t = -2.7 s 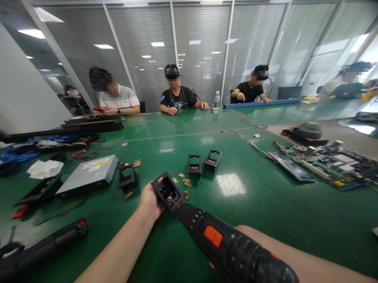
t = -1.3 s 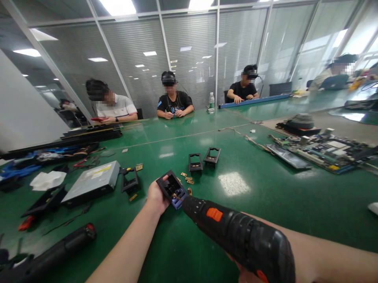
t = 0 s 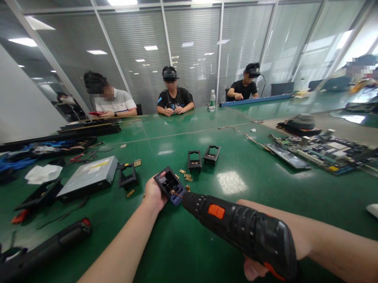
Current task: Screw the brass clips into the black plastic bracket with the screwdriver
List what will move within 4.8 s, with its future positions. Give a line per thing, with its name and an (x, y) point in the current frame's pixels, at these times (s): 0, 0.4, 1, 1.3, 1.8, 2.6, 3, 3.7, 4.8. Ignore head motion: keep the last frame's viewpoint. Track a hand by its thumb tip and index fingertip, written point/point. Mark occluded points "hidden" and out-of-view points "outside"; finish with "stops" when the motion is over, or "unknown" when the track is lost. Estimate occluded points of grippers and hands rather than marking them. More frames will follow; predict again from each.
black and orange cordless screwdriver: (239, 227) (238, 229) (241, 216) (241, 211) (239, 218) (237, 232) (238, 230) (236, 232) (240, 207)
right hand: outside/(265, 259) outside/(258, 270) outside/(239, 254) (262, 272)/(208, 216) unknown

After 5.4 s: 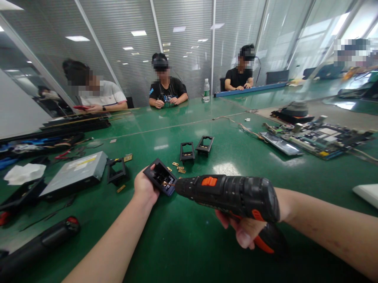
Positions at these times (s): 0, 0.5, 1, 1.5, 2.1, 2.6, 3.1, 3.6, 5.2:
black and orange cordless screwdriver: (230, 197) (230, 198) (231, 201) (231, 201) (231, 202) (232, 200) (230, 204) (230, 205) (230, 208)
right hand: (255, 260)/(225, 227) (256, 264)/(221, 226) (256, 264)/(198, 204) (256, 266)/(199, 215) (256, 270)/(200, 214) (258, 268)/(200, 216) (268, 281)/(204, 227) (255, 280)/(233, 245) outside/(246, 252)

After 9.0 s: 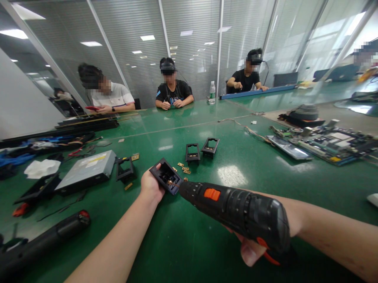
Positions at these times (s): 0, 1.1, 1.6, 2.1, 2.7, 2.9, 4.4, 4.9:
right hand: outside/(249, 256) outside/(244, 248) outside/(245, 250) outside/(245, 241) outside/(245, 249) outside/(244, 252) (247, 276)/(247, 247) (245, 278)/(247, 244)

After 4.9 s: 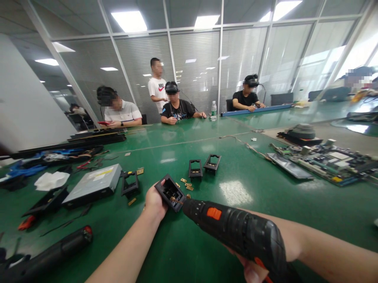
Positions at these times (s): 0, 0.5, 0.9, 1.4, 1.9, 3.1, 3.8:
right hand: outside/(252, 268) outside/(252, 269) outside/(249, 269) outside/(245, 256) outside/(244, 258) outside/(249, 264) outside/(250, 263)

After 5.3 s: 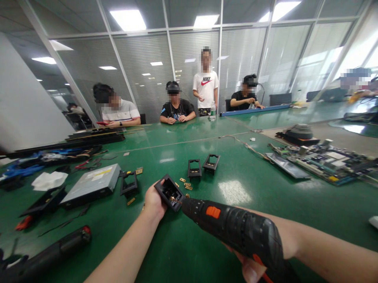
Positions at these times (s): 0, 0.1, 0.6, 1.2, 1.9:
right hand: outside/(251, 269) outside/(245, 262) outside/(246, 266) outside/(234, 255) outside/(237, 261)

